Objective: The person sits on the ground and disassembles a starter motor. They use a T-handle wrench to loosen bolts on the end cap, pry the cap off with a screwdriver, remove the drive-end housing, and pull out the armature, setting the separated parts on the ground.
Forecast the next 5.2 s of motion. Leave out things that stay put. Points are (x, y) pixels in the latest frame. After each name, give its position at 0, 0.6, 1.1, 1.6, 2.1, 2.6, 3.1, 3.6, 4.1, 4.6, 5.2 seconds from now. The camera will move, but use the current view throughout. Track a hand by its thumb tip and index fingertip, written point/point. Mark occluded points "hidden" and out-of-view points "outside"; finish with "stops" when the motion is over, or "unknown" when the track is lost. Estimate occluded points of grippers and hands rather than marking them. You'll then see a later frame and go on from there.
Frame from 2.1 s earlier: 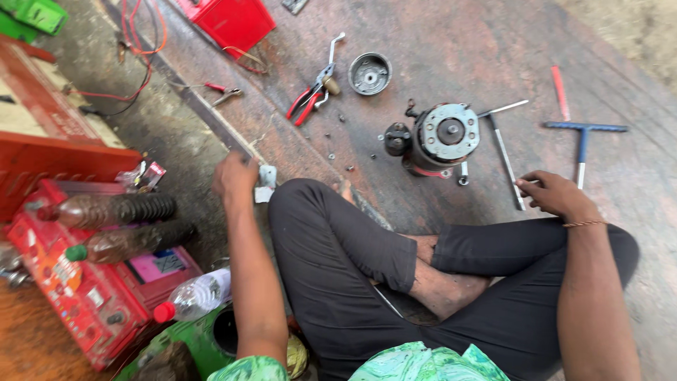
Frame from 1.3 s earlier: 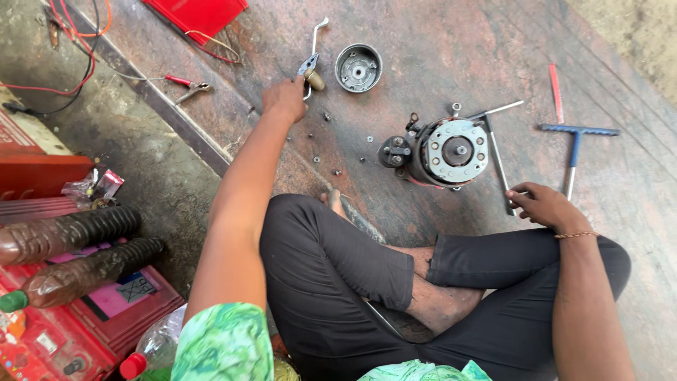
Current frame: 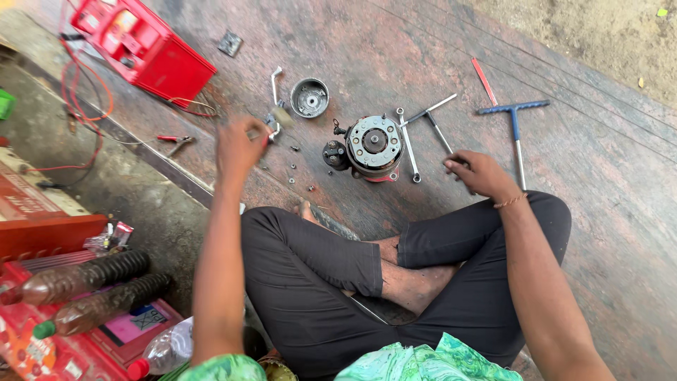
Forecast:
wooden-handled screwdriver: (277, 114) (397, 194) (424, 186) (425, 180) (416, 176) (408, 159) (401, 158) (392, 162) (412, 133) (414, 130) (408, 139)
round metal brush holder plate: (374, 141) (374, 141) (375, 138) (357, 142) (360, 143) (361, 143) (363, 141) (365, 142) (367, 136) stops
left hand: (273, 128)/(266, 129) (368, 184)/(347, 152) (400, 162)/(364, 110) (360, 179)/(359, 114) (364, 165)/(358, 120) (369, 147)/(367, 121) (365, 143)/(371, 125) (361, 147)/(372, 125) (369, 139)/(377, 118) (382, 178)/(373, 155) (382, 178)/(379, 153)
right hand: (445, 162)/(445, 162) (396, 191)/(390, 197) (425, 166)/(413, 166) (425, 168)/(413, 167) (412, 170)/(403, 173) (403, 158)/(402, 152) (397, 144)/(398, 163) (403, 134)/(396, 154) (405, 119)/(425, 134) (406, 115)/(424, 135) (403, 121)/(417, 141)

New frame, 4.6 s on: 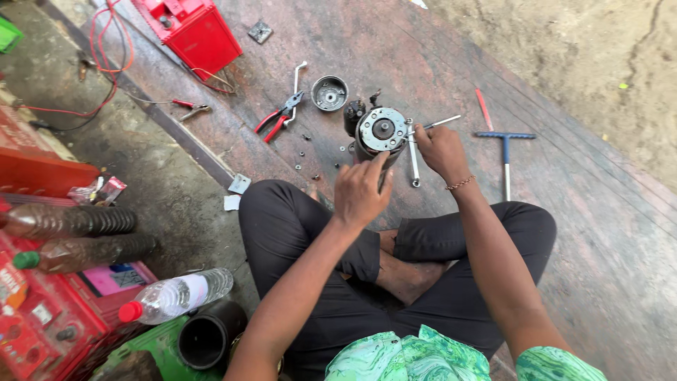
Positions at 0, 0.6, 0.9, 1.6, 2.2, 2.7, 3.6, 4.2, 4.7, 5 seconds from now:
black starter motor body: (378, 138) (378, 138) (378, 138) (378, 138) (378, 138) (378, 138) (381, 139) (362, 147) stops
wooden-handled screwdriver: (421, 138) (414, 146) (416, 142) (421, 137) (415, 142) (430, 173) (414, 151) (379, 201) (419, 187) (415, 159)
round metal brush holder plate: (383, 129) (383, 129) (383, 129) (383, 129) (383, 129) (383, 129) (384, 130) (360, 130) stops
left hand: (389, 174)/(385, 151) (388, 175)/(390, 150) (411, 181)/(394, 147) (412, 183)/(398, 152) (411, 181)/(405, 157) (396, 168)/(370, 124) (334, 125)/(359, 105) (290, 63)/(317, 77) (380, 171)/(387, 109) (371, 167)/(349, 101)
right hand: (415, 125)/(427, 146) (411, 130)/(419, 151) (413, 126)/(423, 149) (410, 119)/(422, 141) (406, 120)/(416, 146) (432, 142)/(422, 171) (414, 123)/(411, 118) (365, 183)/(358, 200) (415, 173)/(408, 183) (405, 149)/(404, 137)

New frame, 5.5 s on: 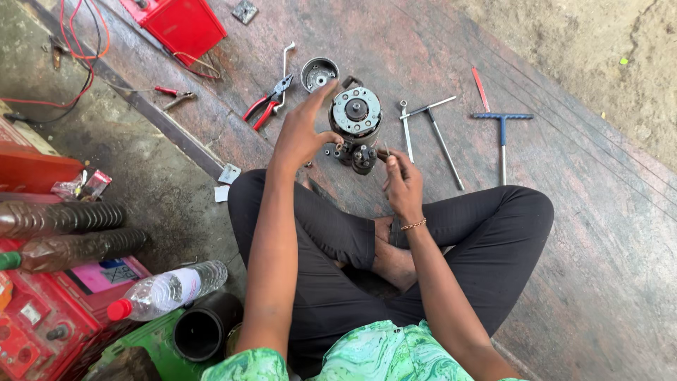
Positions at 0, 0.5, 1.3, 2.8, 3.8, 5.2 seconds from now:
wooden-handled screwdriver: (387, 157) (396, 146) (387, 154) (386, 143) (400, 151) (397, 149)
left hand: (340, 144)/(332, 81) (364, 143)/(358, 92) (368, 136)/(359, 98) (368, 136)/(360, 95) (354, 148)/(347, 130) (373, 158)/(364, 149)
right hand: (391, 159)/(383, 154) (389, 141)/(393, 147) (387, 144)/(389, 162) (394, 118)/(381, 137) (414, 125)/(393, 149) (408, 126)/(393, 146)

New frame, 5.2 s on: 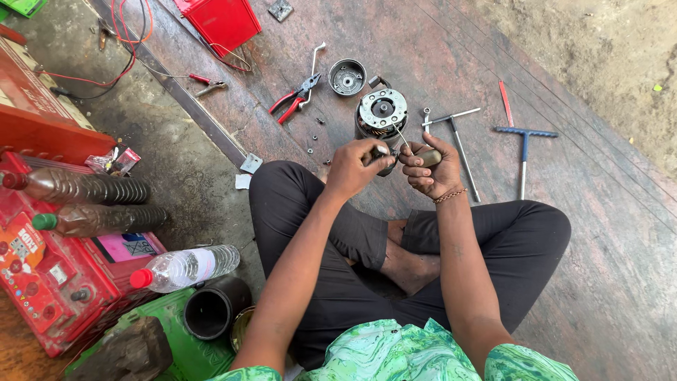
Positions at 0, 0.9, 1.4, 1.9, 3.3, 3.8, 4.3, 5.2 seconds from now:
black starter motor body: (380, 125) (380, 125) (380, 125) (380, 127) (408, 136) (409, 135) (410, 133) (411, 127)
wooden-handled screwdriver: (417, 155) (411, 153) (410, 161) (432, 179) (435, 162) stops
round metal brush holder plate: (383, 108) (383, 108) (383, 108) (382, 108) (411, 122) stops
left hand: (392, 161)/(384, 152) (338, 126)/(340, 132) (386, 148)/(379, 124) (388, 127)/(362, 80) (408, 154)/(399, 96) (412, 159)/(397, 101) (412, 155)/(402, 99) (426, 163)/(411, 94)
right hand: (430, 133)/(412, 152) (418, 142)/(405, 151) (406, 150)/(404, 152) (416, 174)/(420, 175) (487, 151)/(488, 151) (440, 152)/(435, 151) (437, 153)/(430, 152) (429, 155)/(424, 157)

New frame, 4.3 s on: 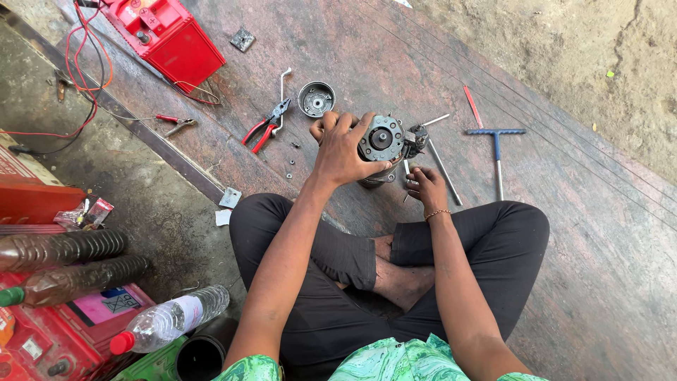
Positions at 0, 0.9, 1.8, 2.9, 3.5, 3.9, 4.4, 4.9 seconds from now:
round metal brush holder plate: (381, 139) (383, 139) (382, 139) (378, 131) (375, 184) (377, 181) (365, 171) (301, 124)
left hand: (390, 169)/(372, 116) (404, 175)/(380, 111) (398, 173)/(381, 111) (401, 174)/(373, 100) (349, 177)/(390, 160) (369, 180)/(386, 166) (343, 166)/(378, 154) (279, 107)/(304, 103)
right hand: (414, 161)/(408, 161) (407, 164)/(403, 167) (403, 164)/(400, 167) (410, 163)/(405, 163) (376, 205)/(389, 183) (383, 195)/(388, 185) (399, 190)/(402, 189) (389, 199)/(391, 197)

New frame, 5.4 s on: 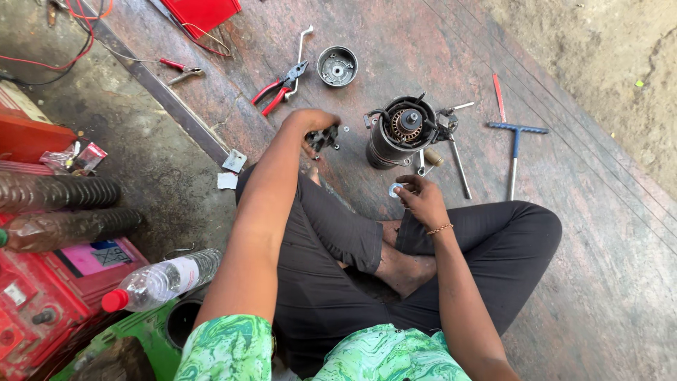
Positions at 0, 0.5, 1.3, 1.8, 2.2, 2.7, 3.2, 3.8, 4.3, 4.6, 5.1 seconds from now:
round metal brush holder plate: (322, 137) (358, 104) stops
flat metal washer: (396, 190) (400, 190) (386, 184) (372, 175) (315, 154) (242, 127) stops
left hand: (345, 120)/(335, 139) (337, 92)/(319, 94) (382, 191)/(380, 182) (370, 180)/(364, 173) (256, 132)/(243, 126) (242, 116)/(225, 111) (362, 184)/(355, 172) (364, 177)/(354, 163) (387, 162)/(366, 112) (401, 168)/(379, 112) (394, 171)/(370, 122)
right hand: (393, 186)/(395, 179) (397, 185)/(399, 178) (387, 188)/(391, 168) (394, 182)/(394, 165) (397, 180)/(396, 170) (403, 180)/(403, 174) (429, 181)/(432, 191) (424, 169)/(427, 168) (425, 145)/(462, 105) (431, 141)/(440, 144) (436, 138)/(442, 126)

